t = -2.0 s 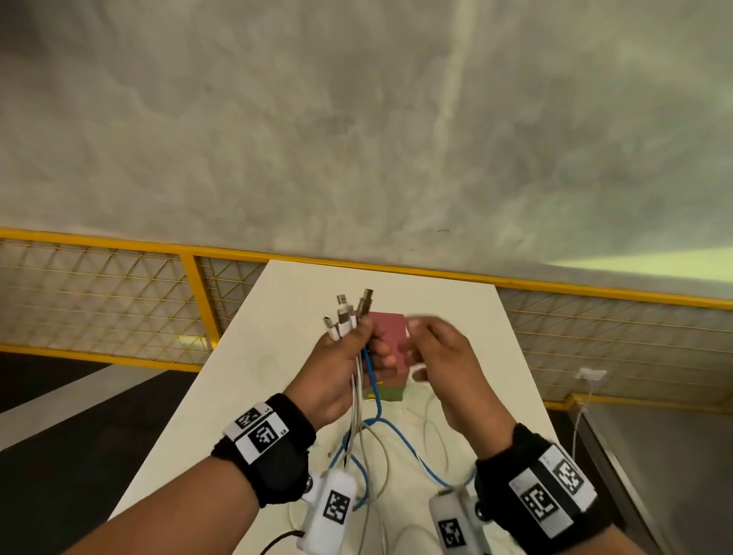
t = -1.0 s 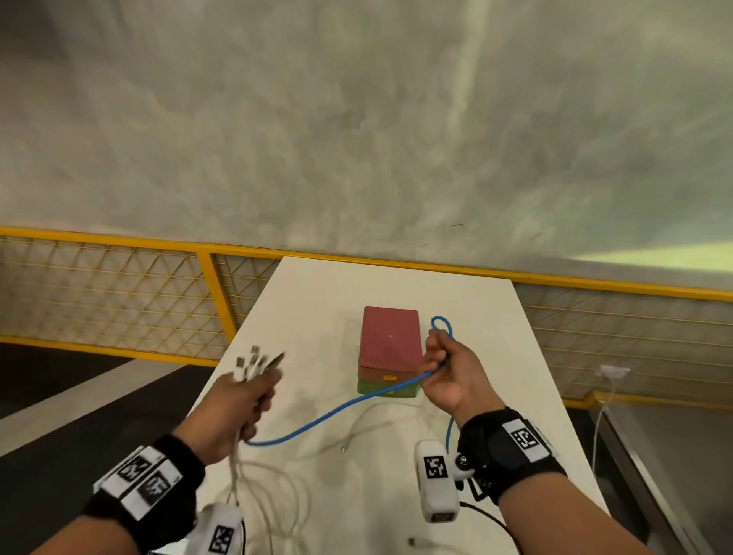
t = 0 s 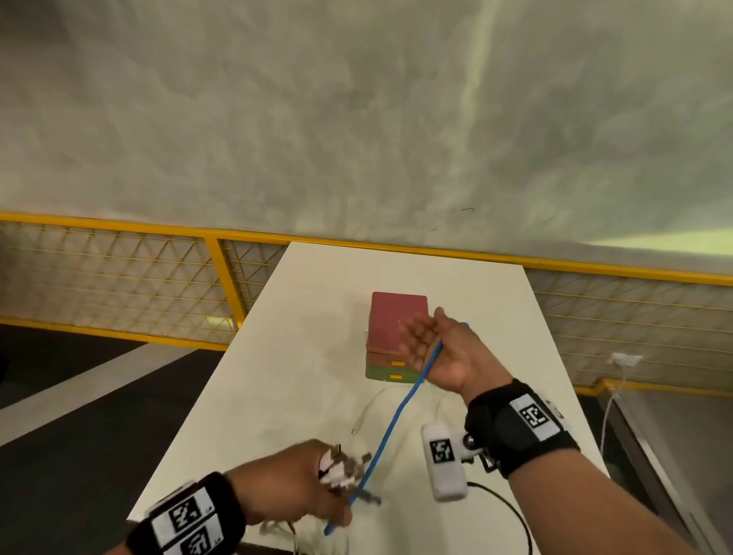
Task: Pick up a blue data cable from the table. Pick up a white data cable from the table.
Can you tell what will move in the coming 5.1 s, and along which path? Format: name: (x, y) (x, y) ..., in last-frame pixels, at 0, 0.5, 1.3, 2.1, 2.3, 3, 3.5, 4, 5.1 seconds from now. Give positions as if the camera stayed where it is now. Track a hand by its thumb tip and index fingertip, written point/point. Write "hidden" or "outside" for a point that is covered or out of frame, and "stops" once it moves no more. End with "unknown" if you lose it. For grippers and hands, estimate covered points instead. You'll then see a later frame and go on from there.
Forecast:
bundle of white, blue and black data cables: (344, 481) (363, 383) (323, 392) (339, 338) (341, 332) (384, 350) (409, 360) (378, 347) (395, 373)
thin white data cable: (372, 403) (372, 403) (372, 403) (372, 403) (372, 403) (446, 346) (433, 363) (393, 402) (404, 410)
left hand: (354, 510)/(340, 497) (396, 367)/(398, 352) (364, 356)/(352, 354) (357, 293)/(381, 315) (373, 295)/(388, 309) (414, 316)/(423, 322) (454, 314)/(478, 340) (398, 292)/(424, 307) (416, 381)/(409, 387)
right hand: (438, 310)/(413, 320) (390, 331)/(358, 340) (421, 420)/(416, 412) (480, 382)/(461, 374) (470, 383)/(453, 373) (467, 334)/(461, 336) (448, 304)/(451, 308) (391, 410)/(393, 392) (428, 378)/(409, 387)

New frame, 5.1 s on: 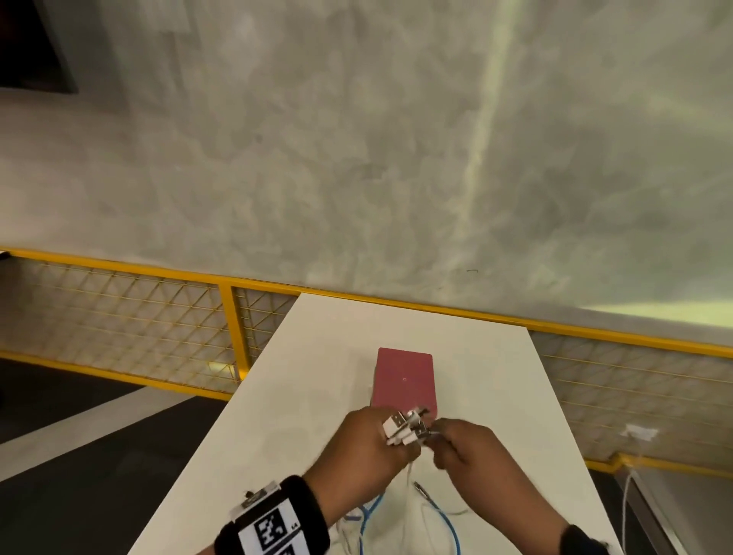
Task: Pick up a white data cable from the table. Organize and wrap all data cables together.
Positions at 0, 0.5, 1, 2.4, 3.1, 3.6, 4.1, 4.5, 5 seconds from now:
bundle of white, blue and black data cables: (401, 435) (393, 433) (336, 424) (317, 409) (320, 501) (374, 410) (388, 321) (415, 317) (366, 351)
thin white data cable: (410, 475) (406, 476) (453, 435) (417, 461) (411, 509) hidden hidden hidden hidden
left hand: (422, 444)/(414, 450) (417, 457)/(414, 452) (377, 441)/(369, 423) (359, 386)/(347, 383) (333, 534)/(333, 517) (430, 348)/(428, 359) (433, 337)/(453, 327) (439, 355)/(448, 319) (377, 297)/(391, 349)
right hand: (433, 442)/(415, 450) (430, 428)/(411, 428) (467, 412)/(449, 402) (442, 451)/(425, 439) (464, 526)/(464, 532) (373, 473)/(374, 413) (391, 373)/(368, 362) (400, 348)/(375, 331) (353, 403)/(353, 388)

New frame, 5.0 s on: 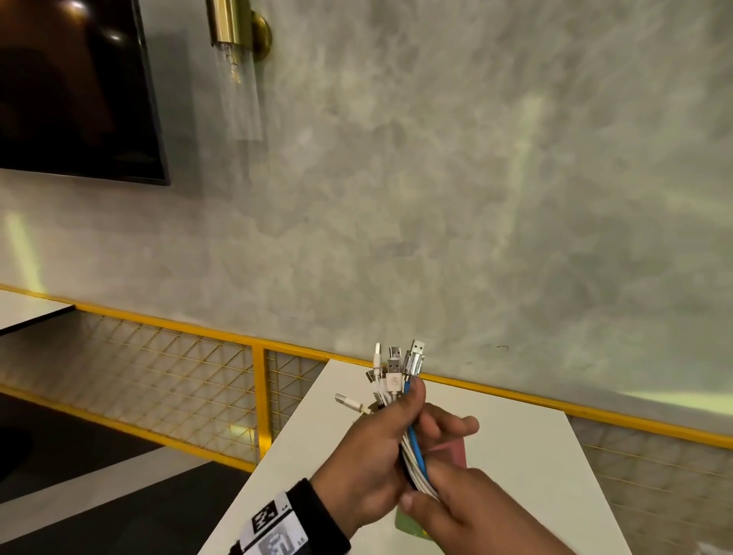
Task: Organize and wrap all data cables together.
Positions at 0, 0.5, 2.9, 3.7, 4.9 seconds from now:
bundle of white, blue and black data cables: (409, 435) (399, 442) (385, 408) (412, 476) (353, 369)
left hand: (420, 383)/(435, 436) (396, 347)/(406, 407) (401, 346)/(420, 336) (451, 486)/(478, 531) (355, 295)/(374, 299)
right hand: (396, 488)/(394, 471) outside (441, 551)/(453, 443) (464, 473)/(457, 478) outside

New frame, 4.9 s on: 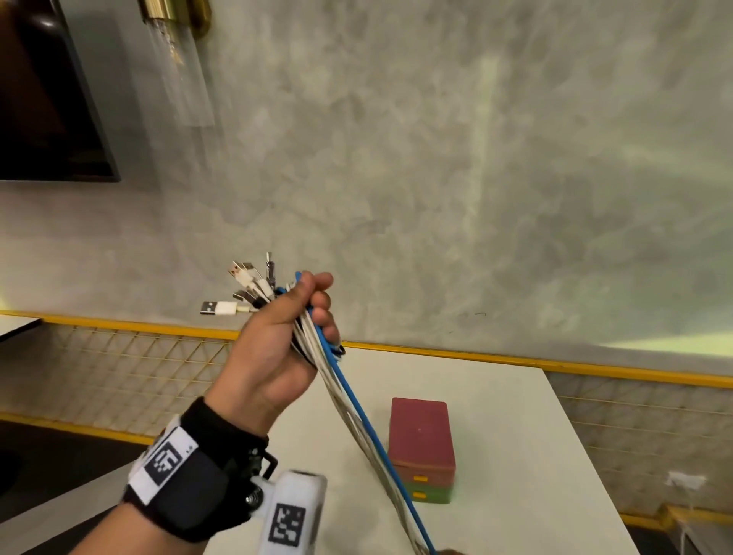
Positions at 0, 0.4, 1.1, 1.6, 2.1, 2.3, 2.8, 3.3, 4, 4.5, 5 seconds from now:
bundle of white, blue and black data cables: (321, 349) (346, 391) (368, 442) (387, 456) (375, 407) (376, 401) (374, 389) (426, 484) (432, 465) (449, 464) (447, 454)
left hand: (307, 274)/(329, 277) (357, 328)/(360, 350) (393, 433)/(402, 436) (400, 501)/(404, 494) (382, 357)/(389, 368) (389, 366)/(393, 366) (414, 384)/(407, 391) (443, 459)/(433, 482) (451, 474)/(461, 456) (449, 463)/(437, 422) (451, 448)/(433, 404)
right hand: outside outside/(419, 460) (379, 499)/(385, 497) (406, 441)/(415, 442) (374, 472)/(373, 465) (377, 492)/(380, 480) (416, 425)/(370, 479) (421, 399)/(393, 430) (430, 432)/(420, 417) (438, 447)/(430, 406) (434, 425)/(432, 389)

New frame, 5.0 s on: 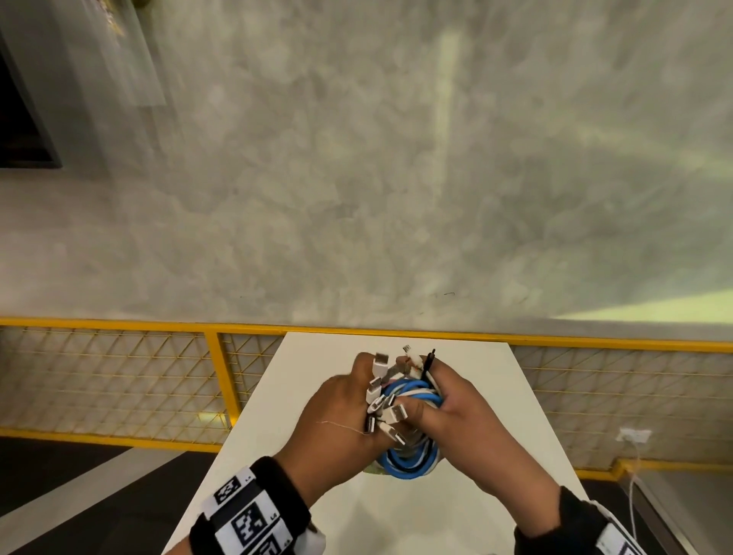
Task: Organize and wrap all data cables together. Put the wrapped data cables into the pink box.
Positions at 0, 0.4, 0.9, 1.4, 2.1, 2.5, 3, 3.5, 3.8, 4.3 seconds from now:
bundle of white, blue and black data cables: (408, 426) (402, 430) (392, 431) (374, 404) (379, 422) (399, 456) (403, 474) (337, 496) (291, 481) (291, 484)
left hand: (411, 420)/(395, 380) (411, 418)/(413, 405) (385, 400)/(400, 395) (367, 385)/(378, 374) (373, 402)/(392, 394) (398, 434)/(409, 424) (416, 464)/(421, 443) (345, 485)/(367, 481) (297, 473)/(316, 458) (297, 474)/(317, 460)
right hand: (395, 399)/(392, 366) (395, 393)/(389, 383) (383, 360)/(377, 341) (414, 346)/(420, 312) (419, 407)/(389, 404) (425, 405)/(388, 412) (430, 392)/(400, 399) (399, 423)/(388, 430) (397, 453)/(391, 460) (389, 472)/(387, 475)

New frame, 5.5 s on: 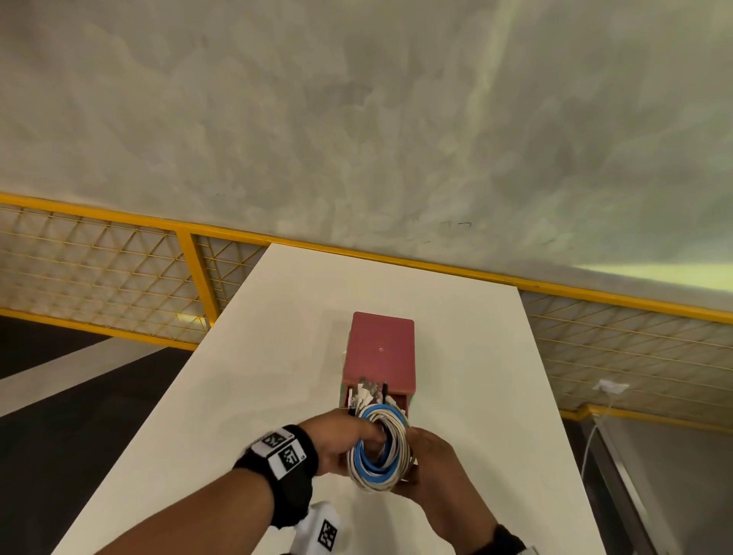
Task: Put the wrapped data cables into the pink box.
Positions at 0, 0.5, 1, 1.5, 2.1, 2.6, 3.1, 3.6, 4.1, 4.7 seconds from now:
bundle of white, blue and black data cables: (378, 443) (383, 447) (371, 430) (373, 424) (376, 420) (375, 421) (374, 418) (374, 417) (374, 398) (374, 398)
pink box drawer with yellow handle: (378, 406) (379, 424) (373, 441) (375, 441) (378, 441) (375, 444) (375, 440) (375, 439) (375, 420) (373, 408)
left hand: (381, 444)/(388, 443) (381, 428)/(354, 396) (354, 404)/(363, 402) (381, 435)/(364, 394) (387, 454)/(361, 406) (385, 450)/(363, 386) (386, 447)/(359, 384) (368, 415)/(363, 414) (350, 404)/(345, 416) (355, 429)/(324, 376)
right hand: (398, 436)/(383, 436) (402, 441)/(391, 450) (392, 407)/(391, 402) (394, 407)/(389, 415) (395, 414)/(411, 407) (394, 400)/(401, 408) (398, 390)/(402, 406) (391, 410)/(398, 410) (396, 414)/(404, 414) (393, 437)/(426, 391)

